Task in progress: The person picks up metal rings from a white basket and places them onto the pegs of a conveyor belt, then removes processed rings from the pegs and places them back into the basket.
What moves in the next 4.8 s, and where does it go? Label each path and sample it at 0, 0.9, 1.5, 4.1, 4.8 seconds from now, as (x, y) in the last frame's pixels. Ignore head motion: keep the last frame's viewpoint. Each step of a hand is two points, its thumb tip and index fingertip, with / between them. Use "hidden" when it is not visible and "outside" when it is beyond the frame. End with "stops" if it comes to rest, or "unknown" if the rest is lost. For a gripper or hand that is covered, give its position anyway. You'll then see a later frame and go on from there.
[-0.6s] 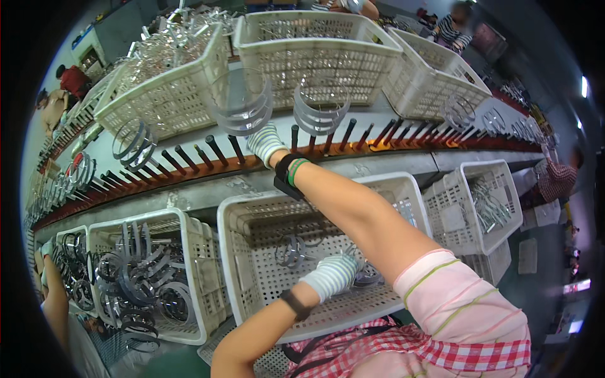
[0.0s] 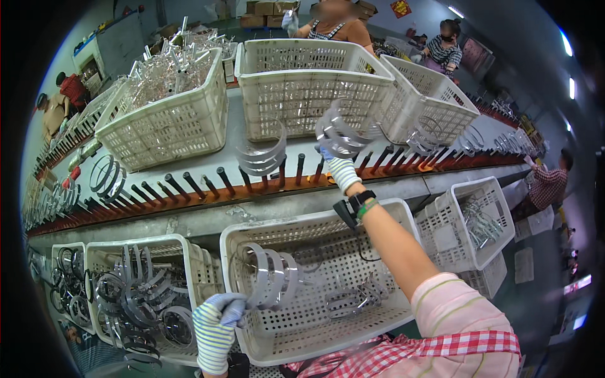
metal ring set on a stem: (343, 132) (294, 173) hidden hidden hidden
metal ring set on a stem: (272, 276) (336, 189) (269, 171) (220, 154) (220, 154)
metal ring set on a stem: (354, 298) (354, 298) (368, 283) (418, 205) (475, 211)
single metal ring: (306, 261) (306, 261) (306, 261) (312, 254) (347, 243)
left hand: (238, 303)/(242, 303) (275, 223)/(271, 209) (291, 184)/(290, 177) (339, 238)/(336, 233) (455, 210)/(442, 209)
right hand: (319, 147)/(319, 145) (344, 219)/(334, 217) (366, 264)/(357, 265) (428, 218)/(421, 219) (469, 240)/(468, 226)

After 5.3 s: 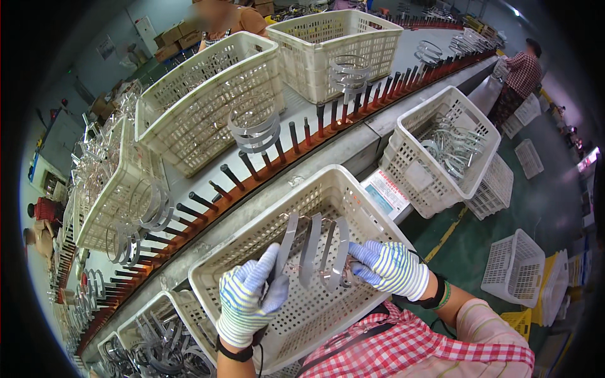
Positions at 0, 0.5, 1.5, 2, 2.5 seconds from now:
metal ring set on a stem: (320, 250) (316, 249) (206, 154) (170, 194) (156, 219)
metal ring set on a stem: hidden hidden (348, 258) (324, 264) (323, 266)
single metal ring: (285, 246) (289, 224) hidden hidden hidden
left hand: (283, 276)/(274, 246) (262, 267)/(246, 245) (221, 170)/(217, 172) (191, 213)/(189, 202) (265, 263)/(266, 252)
right hand: (353, 269)/(346, 249) (351, 255)/(340, 252) (350, 249)/(350, 248) (326, 270)/(329, 270) (319, 273)/(321, 274)

